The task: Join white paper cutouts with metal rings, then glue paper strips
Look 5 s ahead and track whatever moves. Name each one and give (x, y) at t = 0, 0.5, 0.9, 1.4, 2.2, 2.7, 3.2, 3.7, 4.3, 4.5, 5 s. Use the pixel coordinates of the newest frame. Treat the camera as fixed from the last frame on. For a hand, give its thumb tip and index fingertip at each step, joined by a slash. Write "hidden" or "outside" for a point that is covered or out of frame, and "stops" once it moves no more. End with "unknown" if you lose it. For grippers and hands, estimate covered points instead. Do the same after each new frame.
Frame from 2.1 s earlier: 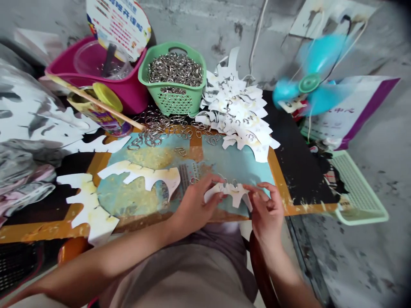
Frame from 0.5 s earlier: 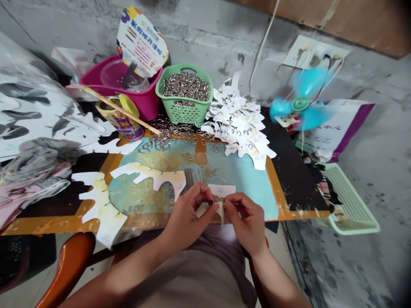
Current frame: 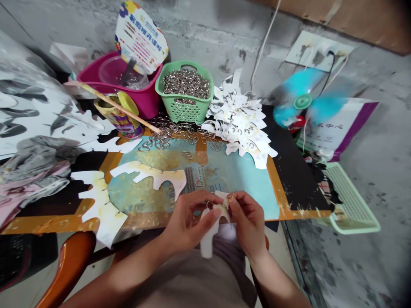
white paper cutout with metal rings: (218, 211) (220, 207) (219, 203) (233, 212) (220, 207) (220, 208) (220, 207) (218, 209) (221, 208) (221, 209) (230, 212)
left hand: (222, 208)/(225, 204) (221, 203)/(223, 200) (219, 204)/(215, 191) (231, 204)/(225, 193) (200, 181)/(202, 172) (205, 206)/(219, 201) (217, 206)/(221, 201) (220, 209)/(214, 204) (221, 206)/(217, 205) (221, 208)/(216, 208) (208, 214)/(215, 210)
right hand: (232, 199)/(229, 202) (229, 208)/(225, 208) (225, 212)/(215, 205) (245, 214)/(246, 195) (222, 218)/(214, 203) (227, 217)/(224, 207) (229, 218)/(224, 205) (222, 207)/(222, 210) (226, 205)/(223, 209) (226, 206)/(222, 209) (241, 204)/(236, 198)

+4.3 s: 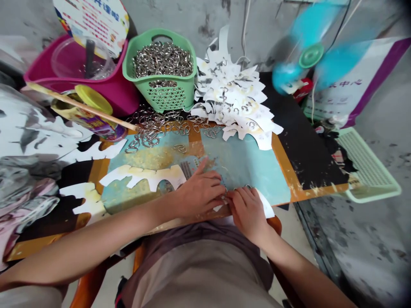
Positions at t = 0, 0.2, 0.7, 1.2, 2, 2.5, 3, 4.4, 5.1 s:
white paper cutout with metal rings: (225, 201) (225, 201) (236, 204) (225, 204) (222, 239) (222, 211) (221, 218) (206, 194) (207, 204)
left hand: (224, 200)/(221, 199) (225, 201)/(220, 201) (213, 209)/(219, 204) (210, 213)/(216, 193) (215, 223)/(213, 225) (228, 220)/(216, 231) (213, 231)/(210, 216) (203, 180)/(203, 195) (212, 200)/(205, 203)
right hand: (230, 196)/(228, 201) (231, 198)/(227, 201) (247, 195)/(239, 188) (230, 203)/(234, 203) (238, 237)/(235, 240) (232, 229)/(231, 229) (225, 209)/(234, 219) (218, 194)/(218, 202) (214, 199)/(222, 210)

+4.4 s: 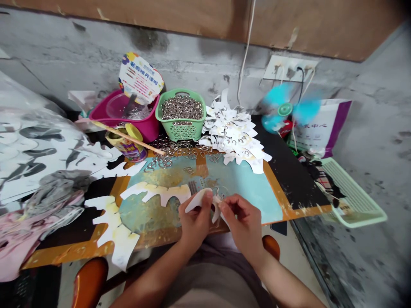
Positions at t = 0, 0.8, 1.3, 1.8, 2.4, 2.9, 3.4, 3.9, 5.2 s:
white paper cutout with metal rings: (213, 204) (214, 212) (215, 218) (216, 218) (217, 222) (218, 215) (218, 214) (223, 220) (221, 212)
left hand: (211, 193)/(209, 206) (218, 206)/(211, 213) (217, 205)/(211, 219) (216, 207)/(214, 207) (221, 211)/(210, 216) (220, 215)/(218, 220) unknown
right hand: (222, 203)/(222, 211) (219, 207)/(225, 217) (219, 213)/(228, 224) (220, 213)/(223, 220) (227, 214)/(224, 221) (226, 208)/(231, 222) (224, 205)/(231, 220) (246, 194)/(224, 200) (294, 208)/(294, 200)

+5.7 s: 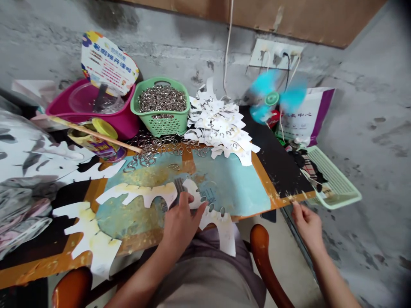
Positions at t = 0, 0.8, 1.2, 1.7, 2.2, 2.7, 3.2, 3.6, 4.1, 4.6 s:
left hand: (203, 203)/(192, 203) (194, 212)/(192, 216) (194, 214)/(192, 220) (193, 216)/(192, 222) (195, 213)/(195, 209) (205, 214)/(201, 198) (196, 217)/(197, 199) (196, 215)/(197, 201) (195, 213)/(196, 198) (194, 214)/(196, 198)
right hand: (294, 204)/(298, 218) (300, 204)/(297, 214) (309, 197)/(297, 209) (297, 185)/(304, 187) (300, 187)/(311, 192) (301, 196)/(302, 199) (312, 204)/(313, 206) (303, 200)/(308, 192) (303, 181)/(303, 174) (310, 190)/(308, 178)

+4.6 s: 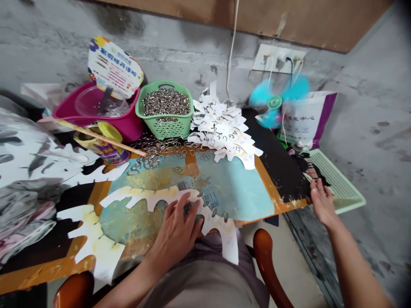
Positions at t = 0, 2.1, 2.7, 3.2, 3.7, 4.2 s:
left hand: (198, 218)/(200, 202) (195, 218)/(199, 206) (201, 221)/(207, 210) (218, 207)/(220, 204) (192, 196)/(196, 204) (209, 210)/(212, 219)
right hand: (314, 194)/(312, 182) (307, 180)/(305, 174) (329, 207)/(296, 198) (253, 196)/(224, 202) (246, 202)/(210, 206) (241, 203)/(210, 200)

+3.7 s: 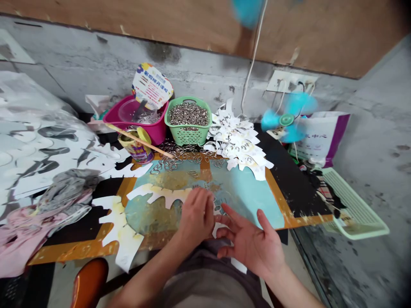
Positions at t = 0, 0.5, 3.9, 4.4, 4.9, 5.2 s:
small metal ring: hidden hidden hidden hidden (197, 172) (203, 182)
left hand: (210, 196)/(213, 204) (225, 210)/(226, 220) (84, 282)/outside unknown
right hand: (259, 207)/(225, 207) (254, 207)/(226, 201) (257, 146)/(254, 136) (202, 165)/(196, 165) (199, 173)/(196, 173) (208, 178)/(206, 180)

